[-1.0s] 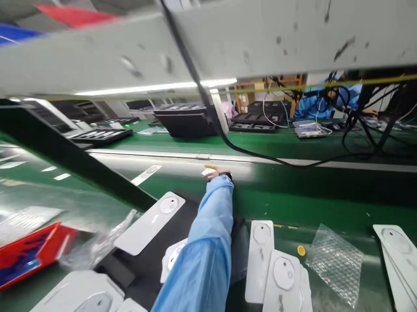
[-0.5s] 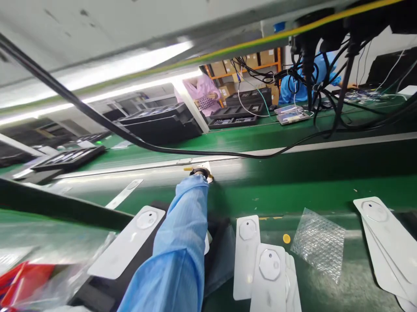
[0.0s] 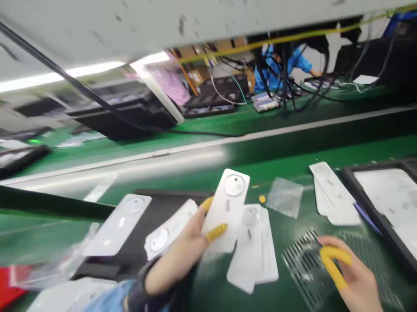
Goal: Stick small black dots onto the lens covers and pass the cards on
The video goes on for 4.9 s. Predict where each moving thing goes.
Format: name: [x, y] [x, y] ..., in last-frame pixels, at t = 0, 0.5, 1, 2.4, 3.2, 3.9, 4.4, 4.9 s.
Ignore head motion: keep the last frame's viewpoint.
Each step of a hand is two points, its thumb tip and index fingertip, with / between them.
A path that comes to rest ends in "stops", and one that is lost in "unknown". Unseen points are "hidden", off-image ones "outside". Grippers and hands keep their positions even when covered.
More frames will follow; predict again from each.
white phone back card with lens cover: [226, 211] outside outside outside outside outside outside outside
left hand: [230, 219]/[223, 198] outside outside outside outside/[314, 310] outside/[291, 300] unknown
right hand: [322, 264]/[320, 257] outside outside outside/[344, 298] outside outside/[344, 304] outside/[340, 300] outside/[347, 304]

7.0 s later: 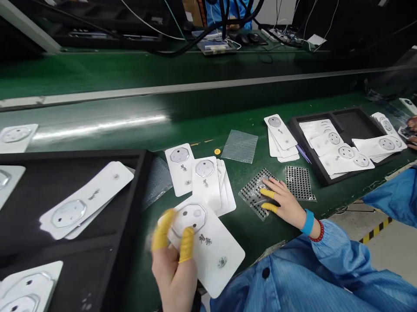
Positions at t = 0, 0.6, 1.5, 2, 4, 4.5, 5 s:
white phone back card with lens cover: [203, 243] [257, 218] [257, 218] [252, 235] [389, 146] [337, 148] [337, 148]
clear sheet of black dot stickers: [259, 192] [257, 191] [263, 184] [259, 179] [259, 179] [254, 185] [251, 196]
left hand: [198, 227]/[176, 208] [254, 206]/[254, 213] [250, 197]/[251, 199] [256, 229]/[248, 215] unknown
right hand: [264, 203]/[260, 192] [266, 208]/[260, 204] [265, 193]/[258, 195] [257, 213]/[253, 216] [365, 134]/[369, 129] [260, 199]/[253, 194] [258, 203]/[251, 204]

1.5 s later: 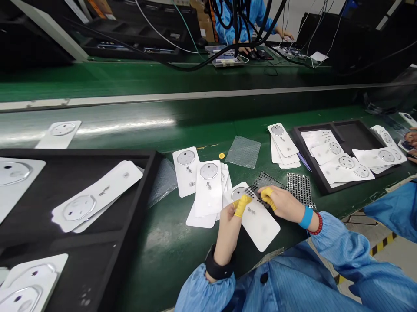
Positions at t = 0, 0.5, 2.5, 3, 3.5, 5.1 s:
white phone back card with lens cover: [256, 218] [252, 236] [382, 158] [342, 164] stops
white phone back card with lens cover: [59, 135] [59, 135] [59, 135] [59, 135] [59, 135] [129, 110]
clear sheet of black dot stickers: [263, 189] [260, 185] [260, 185] [255, 190] [252, 201] [251, 187]
left hand: [250, 201]/[251, 204] [256, 232]/[248, 218] unknown
right hand: [265, 198]/[259, 200] [258, 216]/[253, 218] [363, 145]/[367, 140] [260, 204]/[253, 199] [258, 207]/[252, 208] [276, 193]/[272, 186]

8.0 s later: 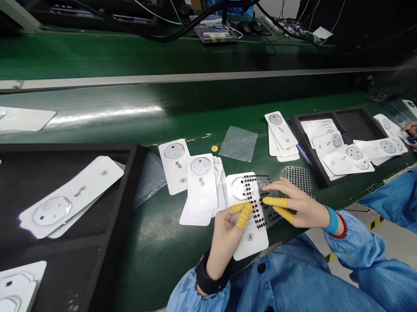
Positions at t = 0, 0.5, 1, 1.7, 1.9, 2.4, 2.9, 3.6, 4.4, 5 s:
white phone back card with lens cover: [248, 217] [248, 217] [248, 217] [260, 222] [260, 223] [264, 225] [272, 224] [274, 228] [273, 232] [272, 247]
clear sheet of black dot stickers: [262, 200] [259, 196] [259, 193] [258, 187] stops
left hand: [255, 205]/[257, 209] [256, 204]/[258, 205] [252, 201]/[256, 206] [261, 230]/[245, 198] [257, 236]/[253, 203] [262, 242]/[254, 207] [263, 243]/[277, 224] [255, 260]/[275, 246] [272, 242]/[267, 204] [269, 242]/[254, 202]
right hand: [277, 206]/[261, 205] [258, 206]/[251, 204] [259, 205]/[253, 204] [255, 208]/[254, 212] [258, 208]/[268, 188] [263, 226]/[269, 186] [265, 234]/[269, 194] [269, 239]/[272, 199] [271, 229]/[272, 196] [265, 221]/[268, 188]

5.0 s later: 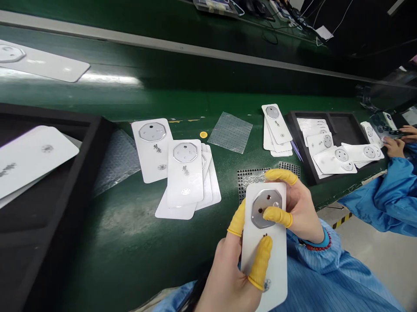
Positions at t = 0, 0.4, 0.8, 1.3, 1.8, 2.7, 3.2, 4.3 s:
white phone back card with lens cover: [265, 244] [264, 246] [263, 247] [263, 245] [265, 246] [266, 234] [298, 196] [339, 160]
clear sheet of black dot stickers: [251, 180] [251, 180] [251, 180] [251, 180] [251, 180] [251, 180] [251, 180] [252, 200]
right hand: [261, 218]/[265, 182] [275, 232]/[275, 211] [274, 244]/[264, 234] [271, 232]/[261, 232] [277, 238]/[261, 228] [276, 209]/[284, 174] [303, 171]/[305, 151] [257, 203]/[251, 200]

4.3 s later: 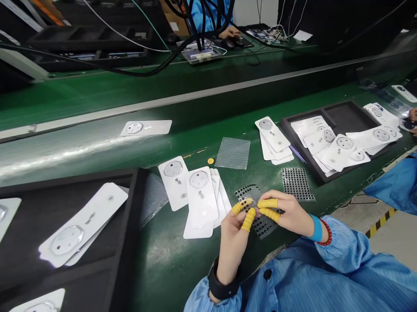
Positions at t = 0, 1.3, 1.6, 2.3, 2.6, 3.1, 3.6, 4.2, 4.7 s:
white phone back card with lens cover: [147, 128] [147, 128] [147, 128] [147, 128] [147, 128] [159, 118] [169, 111] hidden hidden
clear sheet of black dot stickers: [257, 211] [257, 208] [255, 216] [253, 204] [258, 204] [260, 193] stops
left hand: [256, 209]/[251, 201] [259, 207]/[248, 199] [257, 211]/[248, 204] [253, 209]/[249, 202] [249, 217]/[240, 203] unknown

